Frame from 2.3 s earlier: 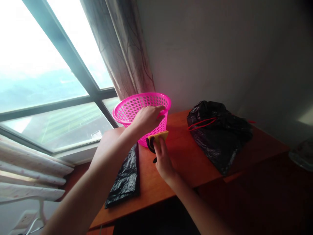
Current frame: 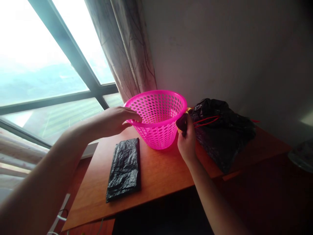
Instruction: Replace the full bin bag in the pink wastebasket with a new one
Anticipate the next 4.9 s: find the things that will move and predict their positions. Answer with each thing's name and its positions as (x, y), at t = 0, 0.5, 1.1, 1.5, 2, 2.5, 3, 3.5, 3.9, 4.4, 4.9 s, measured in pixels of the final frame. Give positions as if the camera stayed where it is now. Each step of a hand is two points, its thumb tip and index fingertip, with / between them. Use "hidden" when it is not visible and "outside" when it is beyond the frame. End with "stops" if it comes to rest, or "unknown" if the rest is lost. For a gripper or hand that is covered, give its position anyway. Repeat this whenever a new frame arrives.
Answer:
yellow cleaning cloth: (183, 121) (179, 133) (176, 138) (163, 145) (175, 158) (180, 152) (183, 149) (190, 147) (190, 149) stops
left hand: (133, 123)/(143, 123) (126, 118)/(136, 120) (126, 117)/(134, 117) (142, 120)/(145, 118) (144, 119)/(148, 116) (144, 119)/(148, 116) (145, 119)/(149, 116) (144, 119)/(146, 109) (122, 147)/(119, 140) (120, 161)/(113, 157) (119, 164)/(116, 159)
right hand: (180, 132)/(185, 113) (176, 139)/(179, 126) (174, 144)/(177, 131) (163, 153)/(163, 139) (179, 150)/(178, 141) (188, 148)/(181, 140) (186, 151)/(181, 145) (182, 154)/(176, 147) (174, 168)/(166, 163) stops

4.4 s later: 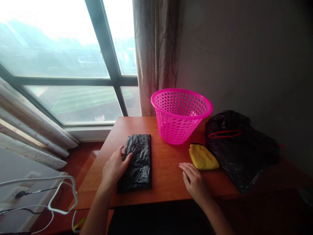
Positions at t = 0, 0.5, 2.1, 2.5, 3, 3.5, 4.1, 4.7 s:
new black bin bag: (136, 163) (138, 163) (140, 162) (133, 167) (137, 170) (144, 169) (144, 162) (145, 158)
left hand: (131, 152)/(124, 147) (130, 155)/(126, 150) (129, 162)/(134, 160) (128, 163)/(136, 160) (132, 160)/(133, 151) (130, 163)/(130, 151) (133, 164)/(131, 153) (137, 164)/(135, 153)
right hand: (186, 173)/(178, 166) (185, 173)/(177, 167) (145, 134)/(144, 130) (134, 148)/(140, 132) (138, 158)/(135, 147) (161, 147)/(156, 141) (136, 169)/(140, 156) (138, 161)/(137, 157)

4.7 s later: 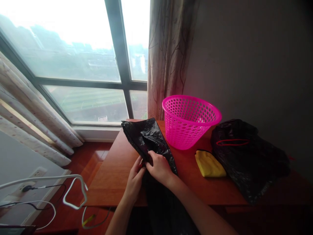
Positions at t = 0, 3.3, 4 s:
new black bin bag: (154, 160) (182, 112) (187, 102)
left hand: (147, 165)/(144, 154) (171, 89)/(174, 87) (174, 91)/(173, 93)
right hand: (147, 162)/(146, 158) (197, 116)/(190, 117) (196, 117)/(190, 119)

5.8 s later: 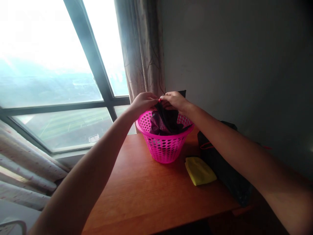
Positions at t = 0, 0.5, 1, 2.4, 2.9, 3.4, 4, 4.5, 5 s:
pink plastic wastebasket: (165, 139) (165, 139) (165, 139) (165, 139) (165, 139) (165, 139) (165, 139) (166, 153) (165, 171)
new black bin bag: (166, 119) (162, 112) (164, 116) (165, 115) (167, 123) (166, 123) (164, 125) (164, 128) (164, 147)
left hand: (159, 103)/(159, 102) (137, 106)/(137, 101) (128, 113)/(128, 110) (136, 132)/(136, 135) (142, 144)/(140, 142) (147, 116)/(145, 103) (144, 116)/(148, 105) (148, 119)/(150, 113) (143, 126)/(146, 122)
right hand: (161, 99)/(161, 101) (186, 101)/(189, 99) (203, 109)/(202, 108) (199, 129)/(196, 131) (200, 139)/(191, 138) (184, 107)/(180, 95) (180, 106)/(174, 101) (179, 112)/(173, 110) (184, 123)/(175, 118)

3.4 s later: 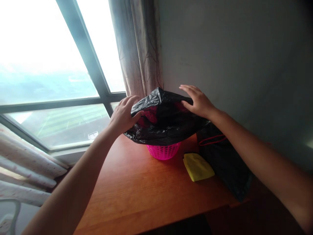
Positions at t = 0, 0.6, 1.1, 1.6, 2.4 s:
pink plastic wastebasket: (163, 150) (163, 150) (163, 151) (162, 170) (161, 169)
new black bin bag: (164, 119) (162, 121) (161, 124) (161, 144) (160, 145)
left hand: (143, 112)/(141, 98) (141, 112)/(144, 101) (145, 115)/(147, 109) (140, 123)/(142, 118) (141, 114)/(142, 115)
right hand: (183, 102)/(178, 89) (179, 101)/(172, 97) (177, 108)/(171, 105) (182, 119)/(173, 114) (160, 118)/(155, 115)

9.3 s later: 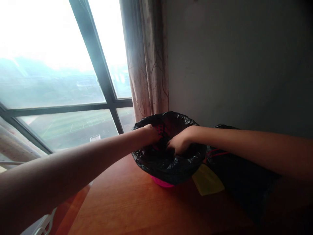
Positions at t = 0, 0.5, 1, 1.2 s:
left hand: (153, 144)/(155, 143) (157, 140)/(158, 142) (147, 143)/(148, 135) (130, 162)/(130, 157)

